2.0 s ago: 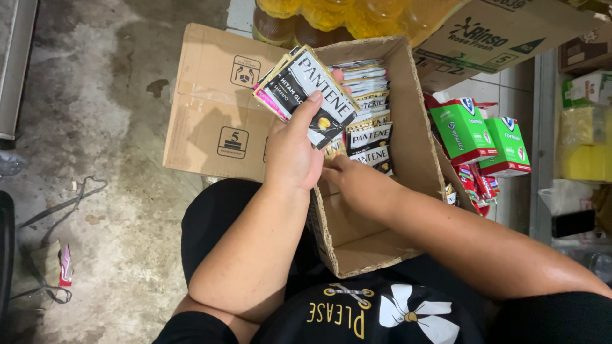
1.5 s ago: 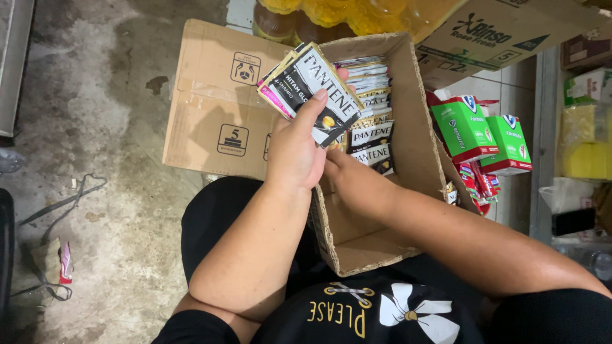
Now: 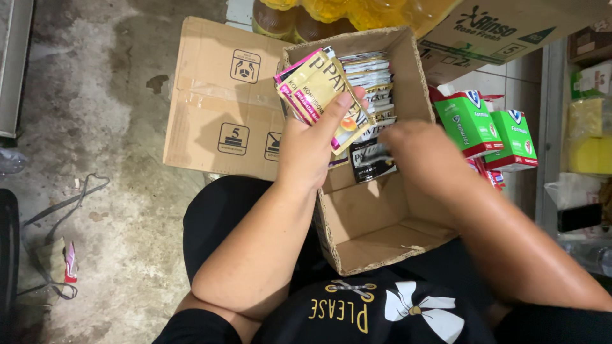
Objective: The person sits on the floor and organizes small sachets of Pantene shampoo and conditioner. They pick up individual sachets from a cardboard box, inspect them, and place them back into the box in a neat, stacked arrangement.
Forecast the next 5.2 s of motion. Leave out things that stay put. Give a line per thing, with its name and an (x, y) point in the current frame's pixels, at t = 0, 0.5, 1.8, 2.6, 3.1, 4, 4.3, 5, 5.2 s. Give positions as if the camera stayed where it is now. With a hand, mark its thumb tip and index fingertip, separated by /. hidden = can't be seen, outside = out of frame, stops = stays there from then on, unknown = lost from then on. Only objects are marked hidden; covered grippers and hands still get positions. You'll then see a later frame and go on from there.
gold Pantene conditioner sachet: (332, 107) (332, 107) (332, 107) (354, 111) (389, 130) (376, 144) (376, 149) hidden hidden
gold Pantene conditioner sachet: hidden hidden hidden (323, 85) (364, 107) (341, 97) (340, 100) (392, 124) (400, 130)
left hand: (345, 96)/(349, 78) (343, 97)/(347, 78) (343, 97)/(346, 77) (340, 105)/(354, 89) (383, 131)/(383, 107) (351, 98)/(358, 79) (349, 100)/(353, 79) (386, 135)/(386, 109) (395, 144)/(394, 115)
right hand: (399, 150)/(386, 139) (379, 162)/(372, 148) (381, 189)/(375, 152) (384, 177)/(376, 151) (413, 130)/(417, 107) (382, 172)/(377, 149) (385, 185)/(378, 149) (434, 120)/(423, 117) (420, 130)/(442, 106)

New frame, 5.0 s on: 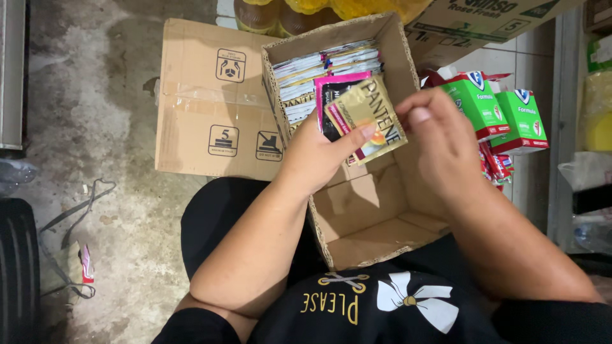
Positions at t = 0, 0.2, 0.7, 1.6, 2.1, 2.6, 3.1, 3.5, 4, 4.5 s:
gold Pantene conditioner sachet: (368, 120) (376, 126) (359, 142) (364, 148) (360, 146) (360, 146) (360, 146) (360, 146) hidden hidden
black and white Pantene sachet: (337, 107) (344, 113) (312, 96) (314, 98) (313, 98) (331, 99) (399, 131) (382, 141) (365, 152) (367, 152)
pink Pantene shampoo sachet: hidden hidden hidden hidden hidden (297, 86) (357, 105) (308, 94) (315, 95) (380, 106)
left hand: (368, 131)/(367, 104) (376, 139)/(374, 109) (317, 92)/(329, 76) (321, 96)/(334, 80) (320, 95)/(336, 82) (327, 99)/(347, 82) (370, 127)/(369, 110) (325, 97)/(333, 78) (315, 96)/(334, 76) (344, 104)/(350, 96)
right hand: (414, 112)/(405, 110) (402, 123)/(424, 97) (383, 155)/(376, 149) (378, 198)/(362, 164) (378, 197)/(341, 152) (375, 172)/(351, 144) (414, 128)/(419, 120) (387, 152)/(383, 145) (376, 162)/(367, 146) (399, 114)/(407, 106)

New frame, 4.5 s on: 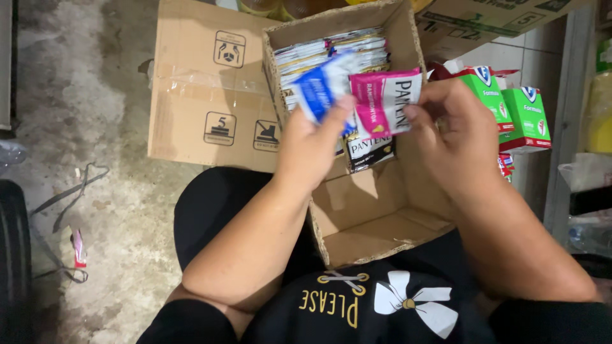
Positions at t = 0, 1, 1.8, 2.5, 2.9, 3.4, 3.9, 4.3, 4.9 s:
pink Pantene shampoo sachet: (385, 102) (370, 143) (374, 157) hidden hidden hidden hidden hidden hidden
blue Pantene shampoo sachet: (325, 91) (298, 89) (380, 125) (364, 149) (372, 151) (371, 144) stops
left hand: (347, 99)/(353, 90) (299, 91)/(312, 71) (373, 136)/(376, 95) (282, 84)/(282, 54) (284, 83)/(280, 52) (264, 72)/(254, 49) (235, 91)/(244, 81) (210, 112)/(224, 113) (223, 107)/(234, 101)
right hand: (405, 111)/(413, 103) (376, 181)/(351, 157) (396, 123)/(397, 109) (382, 163)/(368, 145) (382, 181)/(365, 163) (484, 168)/(476, 156) (441, 199)/(432, 178) (411, 195)/(401, 185) (408, 204)/(390, 194)

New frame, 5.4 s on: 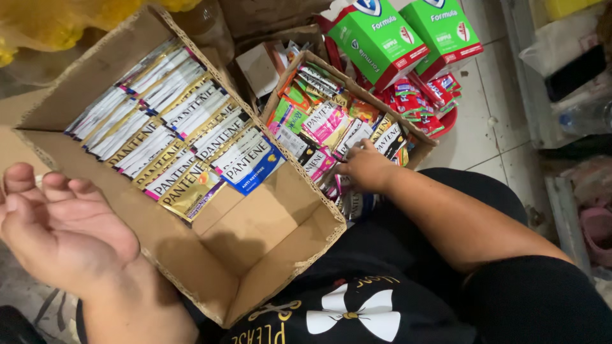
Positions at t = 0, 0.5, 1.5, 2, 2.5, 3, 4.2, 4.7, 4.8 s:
black and white Pantene sachet: hidden hidden hidden hidden hidden hidden (123, 266) (129, 285) (126, 291)
gold and purple sachet with white back: hidden hidden (412, 137) (279, 221) (204, 211) (232, 208) (85, 172) stops
pink Pantene shampoo sachet: hidden hidden hidden hidden (193, 161) (193, 178) (27, 163) (23, 157) (21, 157)
pink Pantene shampoo sachet: hidden hidden hidden hidden (139, 175) (158, 178) (8, 188) stops
bunch of assorted Pantene sachets: hidden (347, 140) (401, 108) (245, 176) (153, 178) (170, 182) (31, 180) stops
left hand: (20, 207)/(20, 192) (38, 194)/(13, 175) (59, 175)/(42, 154) (242, 295)/(207, 179) (181, 195)/(189, 158) (222, 219)/(233, 182) (41, 176)/(54, 134) stops
right hand: (347, 192)/(339, 176) (362, 156)/(361, 126) (407, 134)/(408, 108) (278, 214)/(267, 171) (211, 227)/(200, 175) (250, 180)/(256, 168) (261, 171)/(249, 131) (249, 195)/(245, 185) (247, 200)/(244, 188)

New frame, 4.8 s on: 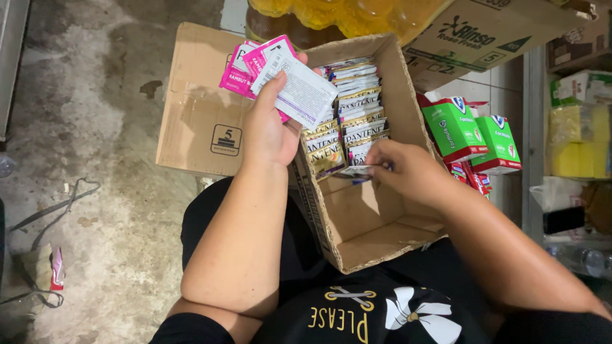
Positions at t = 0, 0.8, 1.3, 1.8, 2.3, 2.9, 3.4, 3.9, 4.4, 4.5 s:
black and white Pantene sachet: (358, 172) (326, 159) (326, 151) (326, 151) (326, 151) (326, 151) hidden hidden hidden hidden
gold and purple sachet with white back: (297, 90) (300, 93) (301, 92) (302, 95) (326, 116) (390, 109) (326, 158) (327, 158) (327, 152) (327, 152)
pink Pantene shampoo sachet: (270, 58) (274, 58) (275, 57) (277, 60) (317, 71) (309, 87) (298, 83) (298, 85) (309, 90) (317, 93)
pink Pantene shampoo sachet: (241, 72) (244, 72) (244, 71) (247, 74) (279, 74) (269, 71) (256, 71) (255, 73) (267, 74) (276, 76)
bunch of assorted Pantene sachets: (258, 75) (261, 76) (262, 74) (264, 77) (286, 76) (281, 75) (269, 74) (268, 76) (276, 77) (284, 78)
left hand: (281, 76)/(293, 55) (283, 76)/(294, 55) (284, 76)/(295, 53) (291, 78)/(300, 58) (325, 99)/(325, 75) (310, 83)/(319, 65) (297, 79)/(306, 59) (297, 80)/(307, 62) (315, 92)/(316, 72) (323, 97)/(322, 77)
right hand: (371, 171)/(373, 162) (353, 198)/(331, 172) (343, 184)/(322, 164) (350, 191)/(329, 171) (347, 154)/(344, 131) (416, 128)/(420, 119) (355, 171)/(338, 157) (357, 189)/(342, 175) (352, 193)/(334, 173) (348, 173)/(347, 162)

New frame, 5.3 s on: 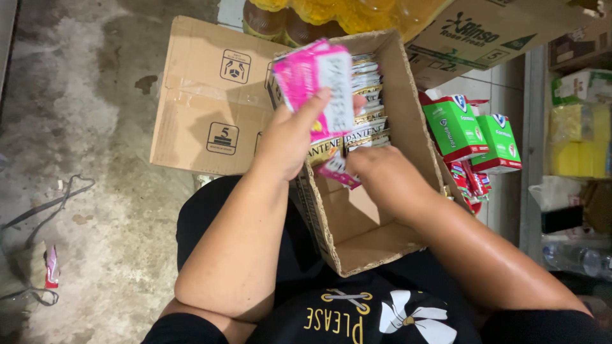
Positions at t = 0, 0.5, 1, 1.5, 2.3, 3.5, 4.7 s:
pink Pantene shampoo sachet: (338, 169) (332, 162) (328, 162) (329, 171) hidden hidden hidden
pink Pantene shampoo sachet: (318, 94) (334, 102) (332, 100) (352, 115) (335, 173) (330, 163) hidden
pink Pantene shampoo sachet: hidden (301, 87) (296, 86) (318, 88) (308, 85) (344, 106) (330, 172)
bunch of assorted Pantene sachets: (310, 87) (312, 85) (309, 83) (317, 84) (305, 81) (321, 82) (302, 83)
left hand: (322, 87)/(342, 78) (336, 99)/(351, 85) (335, 99)/(348, 84) (352, 120)/(354, 104) (334, 97)/(334, 70) (342, 102)/(356, 95) (301, 75)/(324, 69)
right hand: (363, 171)/(354, 167) (343, 186)/(326, 168) (345, 191)/(322, 171) (355, 172)/(356, 142) (355, 172)/(348, 167) (370, 150)/(357, 142) (347, 179)/(331, 173)

